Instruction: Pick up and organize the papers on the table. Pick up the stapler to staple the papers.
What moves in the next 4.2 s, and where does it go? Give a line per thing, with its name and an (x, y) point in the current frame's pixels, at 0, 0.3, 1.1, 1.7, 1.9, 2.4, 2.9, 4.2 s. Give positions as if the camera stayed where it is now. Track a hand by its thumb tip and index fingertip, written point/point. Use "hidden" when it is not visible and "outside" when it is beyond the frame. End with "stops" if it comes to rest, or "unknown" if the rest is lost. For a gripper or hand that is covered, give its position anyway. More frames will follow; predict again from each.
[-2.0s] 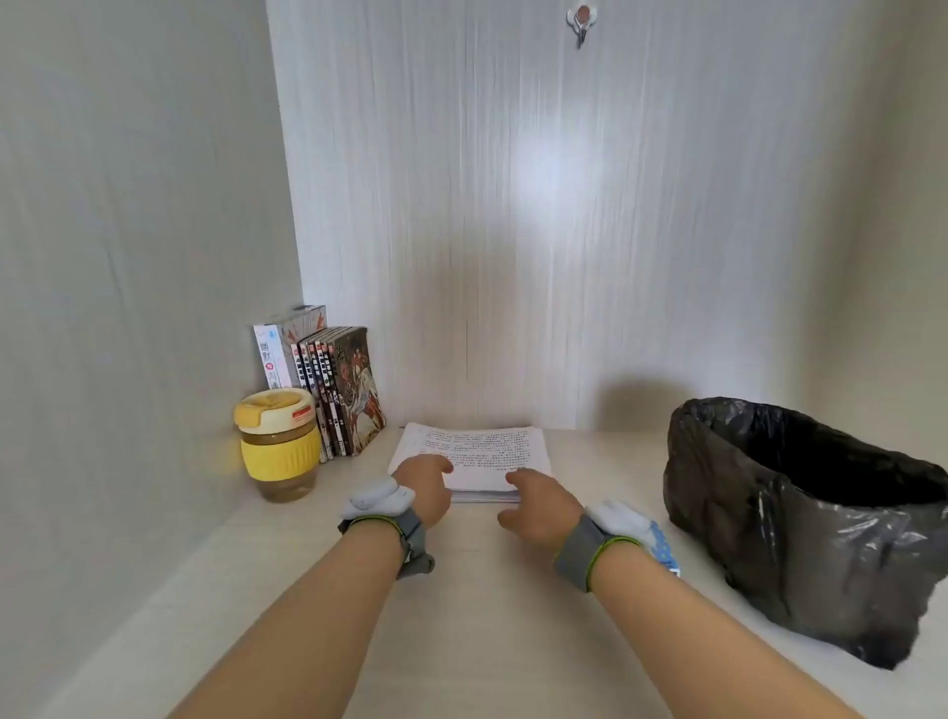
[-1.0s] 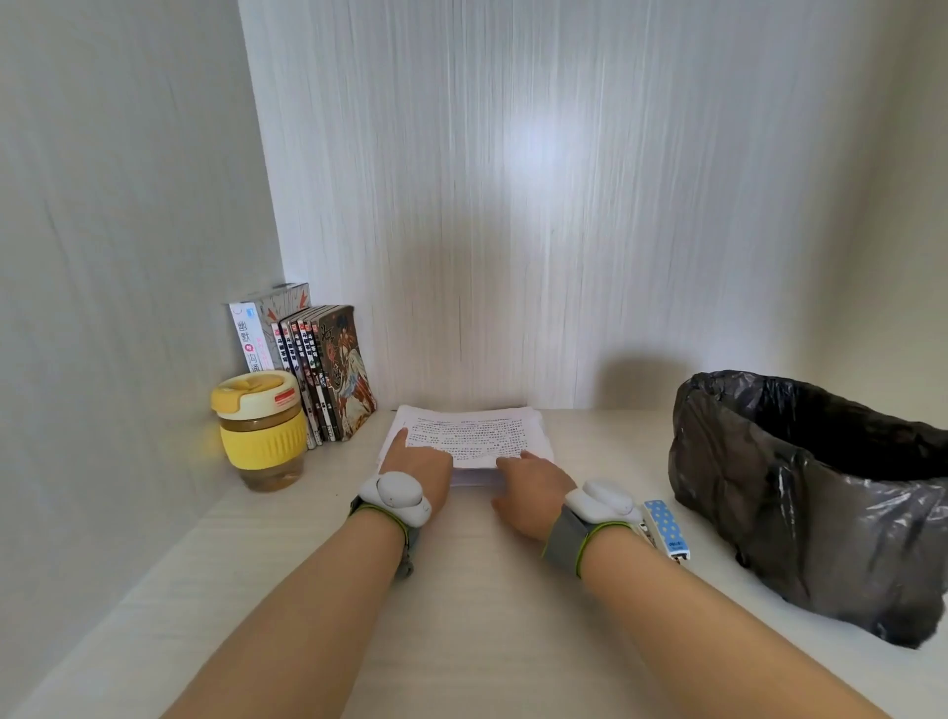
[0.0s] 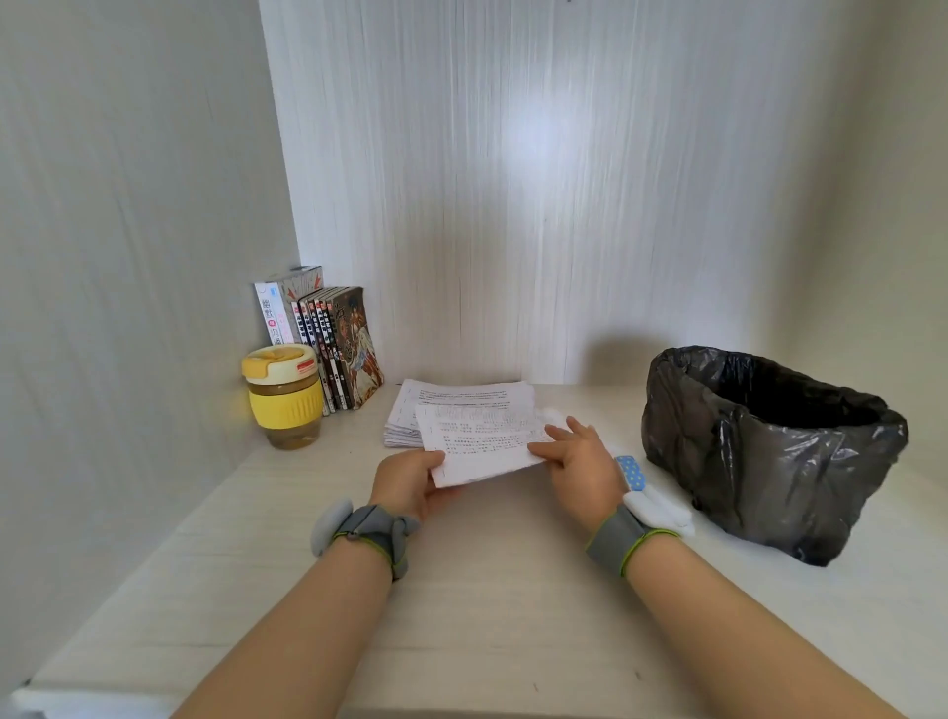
stapled white printed sheets: (489, 442) (513, 424) (511, 469) (486, 419) (469, 430) stops
small blue and white stapler: (630, 473) (630, 473) (630, 473) (630, 473) (630, 473) (584, 469) (537, 466) (535, 471)
left hand: (443, 458)/(444, 450) (451, 462)/(456, 445) (470, 433)/(498, 450) (485, 456)/(489, 452) (480, 471)/(484, 473) (480, 472)/(482, 474) (479, 462)/(483, 462) (493, 484)/(497, 465)
right hand: (552, 452)/(522, 436) (524, 475)/(490, 451) (509, 452)/(502, 462) (514, 438)/(504, 438) (528, 456)/(524, 474) (603, 474)/(625, 452) (533, 473)/(532, 453) (531, 447)/(523, 444)

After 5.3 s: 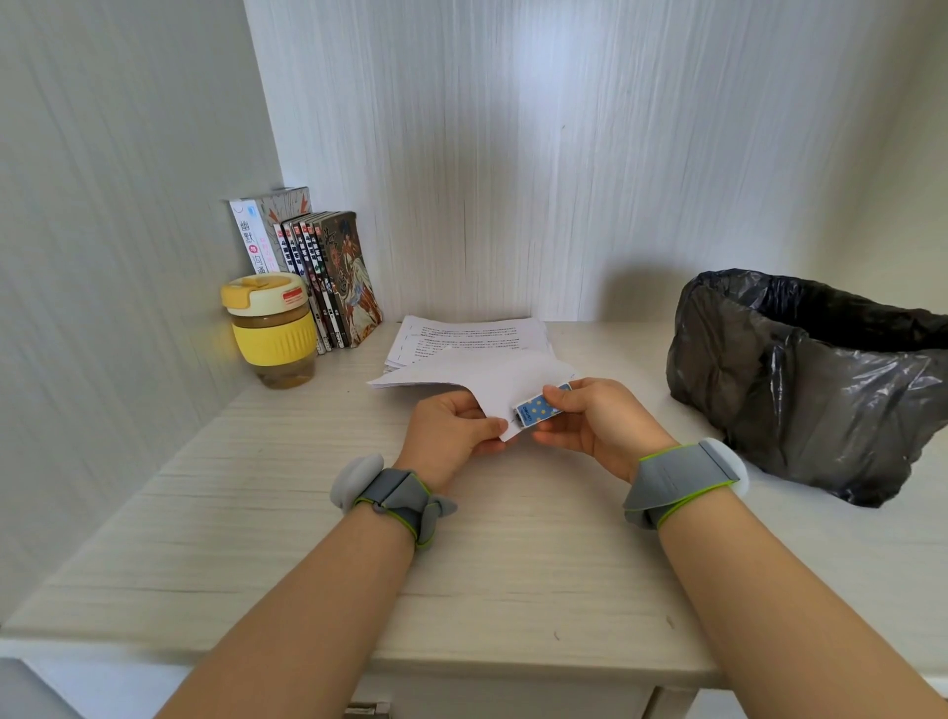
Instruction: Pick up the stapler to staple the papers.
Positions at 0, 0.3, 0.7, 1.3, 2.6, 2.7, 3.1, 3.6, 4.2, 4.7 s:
stapled white printed sheets: (481, 372) (482, 372) (482, 368) (481, 368) (461, 358) (462, 356) stops
small blue and white stapler: (541, 408) (538, 408) (535, 409) (533, 410) (531, 390) (546, 383) (533, 405) stops
left hand: (502, 426)/(507, 405) (503, 427)/(505, 406) (500, 426)/(502, 402) (500, 411)/(499, 403) (483, 405)/(481, 402) (482, 402)/(482, 396) (487, 402)/(482, 394) (492, 410)/(491, 403) stops
right hand: (536, 389)/(538, 394) (535, 390)/(537, 396) (532, 391)/(534, 397) (530, 392)/(530, 399) (518, 398)/(543, 375) (542, 383)/(551, 361) (534, 394)/(532, 398) (534, 400)/(525, 404) (534, 402)/(522, 404) (531, 405)/(515, 409)

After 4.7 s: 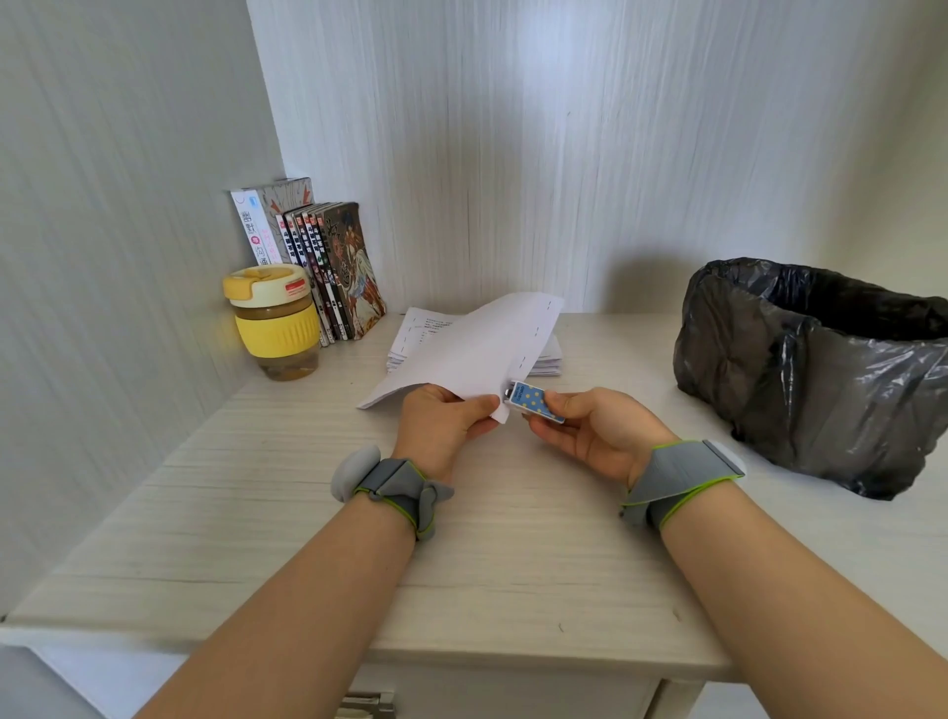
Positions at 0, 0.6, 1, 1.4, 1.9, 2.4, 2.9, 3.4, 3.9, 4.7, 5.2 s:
left hand: (495, 402)/(496, 392) (494, 397)/(493, 385) (493, 396)/(492, 381) (491, 398)/(492, 383) (490, 397)/(491, 381) (492, 393)/(490, 368) (498, 396)/(488, 365) (503, 397)/(496, 397) (497, 401)/(491, 373) (504, 407)/(487, 407) (511, 405)/(483, 381)
right hand: (536, 397)/(519, 401) (537, 395)/(521, 397) (536, 391)/(520, 392) (535, 392)/(522, 394) (531, 390)/(512, 396) (535, 377)/(522, 385) (541, 374)/(528, 391) (549, 380)/(536, 405) (546, 374)/(539, 385) (543, 381)/(532, 404) (551, 373)/(546, 413)

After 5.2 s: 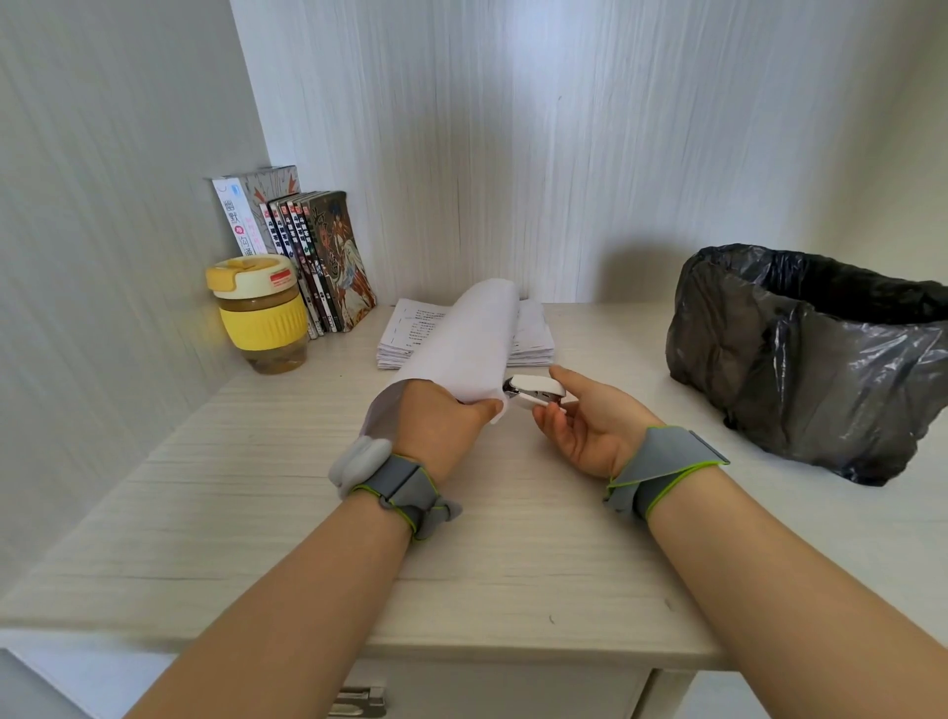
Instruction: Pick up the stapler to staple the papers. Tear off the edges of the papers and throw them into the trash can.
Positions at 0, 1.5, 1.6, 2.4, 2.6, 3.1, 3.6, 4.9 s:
small blue and white stapler: (535, 390) (528, 452) stops
left hand: (502, 396)/(473, 371) (508, 409)/(506, 379) (509, 410)/(506, 376) (504, 393)/(508, 377) (497, 385)/(502, 374) (497, 382)/(508, 391) stops
right hand: (542, 363)/(537, 403) (508, 388)/(511, 391) (505, 393)/(511, 394) (512, 381)/(511, 388) (518, 397)/(502, 383) (500, 387)/(504, 383) (510, 392)/(514, 396) (513, 386)/(508, 390)

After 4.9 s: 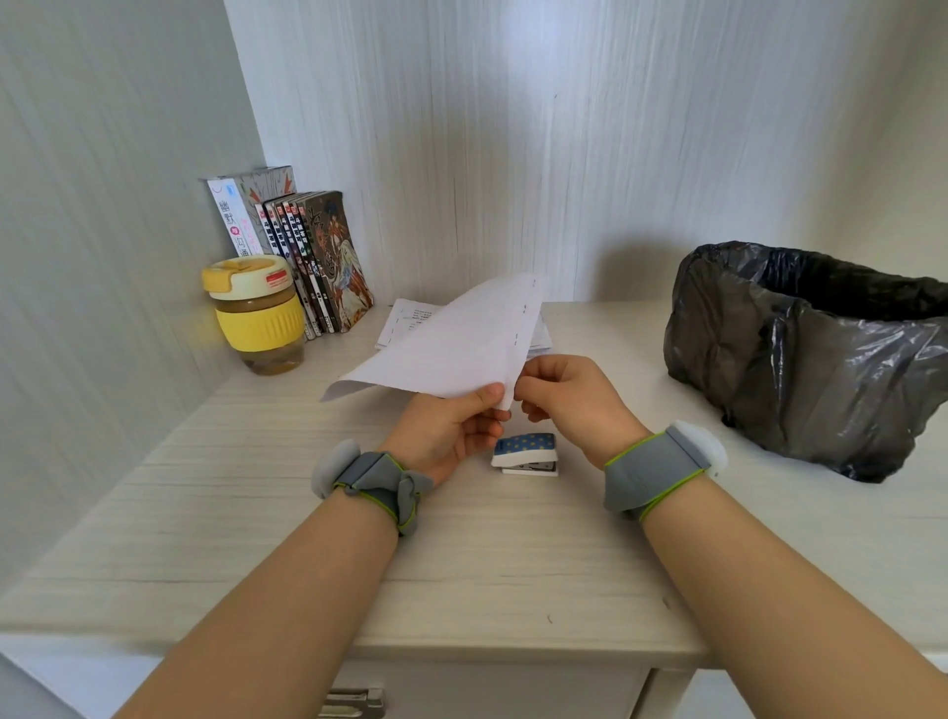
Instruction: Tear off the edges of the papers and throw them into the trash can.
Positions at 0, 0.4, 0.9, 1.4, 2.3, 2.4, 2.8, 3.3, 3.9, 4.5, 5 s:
left hand: (501, 386)/(508, 391) (499, 389)/(507, 398) (498, 393)/(506, 399) (495, 393)/(501, 401) (501, 394)/(505, 405) (499, 394)/(504, 404) (492, 386)/(496, 396) stops
right hand: (511, 385)/(506, 389) (510, 390)/(503, 395) (509, 391)/(511, 401) (508, 388)/(509, 398) (511, 392)/(504, 400) (511, 393)/(504, 401) (509, 391)/(497, 402) (531, 375)/(522, 385) (650, 266)/(639, 275) (767, 254)/(783, 247) (778, 233)/(758, 240)

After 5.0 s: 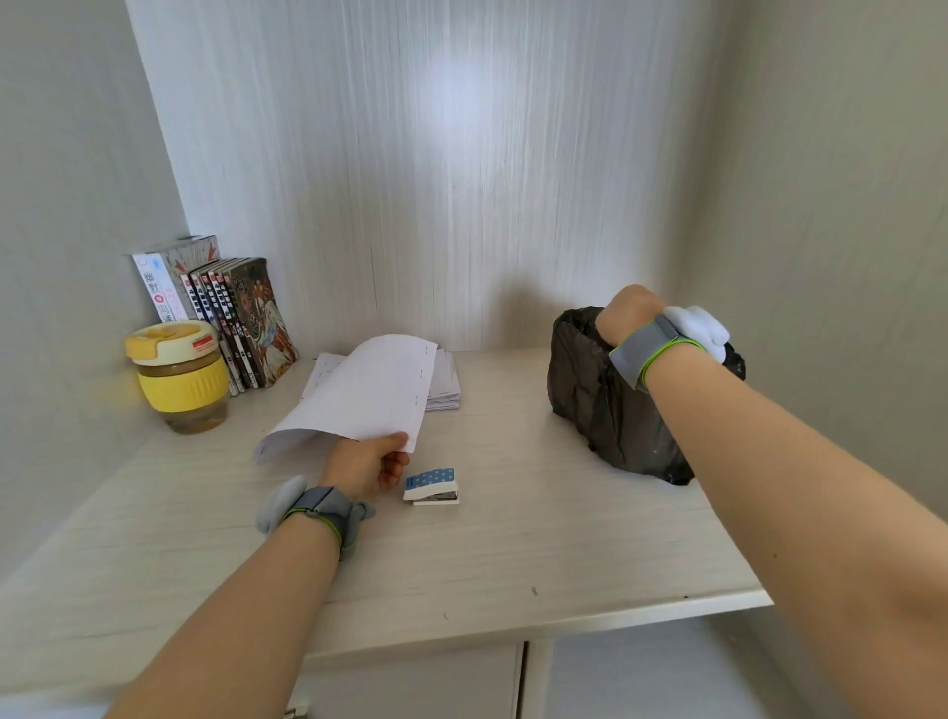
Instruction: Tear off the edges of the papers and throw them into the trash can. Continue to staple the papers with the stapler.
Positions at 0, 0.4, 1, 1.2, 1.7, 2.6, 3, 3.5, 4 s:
small blue and white stapler: (431, 486) (431, 486) (431, 486) (431, 486) (430, 487) (426, 426) stops
left hand: (405, 437)/(405, 444) (406, 437)/(405, 445) (401, 440)/(404, 446) (397, 429)/(402, 423) (393, 427)/(382, 408) (392, 422)/(373, 402) (393, 423)/(375, 401) (392, 422)/(366, 392) (394, 423)/(369, 395)
right hand: (610, 305)/(601, 309) (552, 309)/(547, 317) (414, 410)/(415, 417) (405, 422)/(408, 428) (414, 498)/(421, 485) (409, 442)/(420, 423) stops

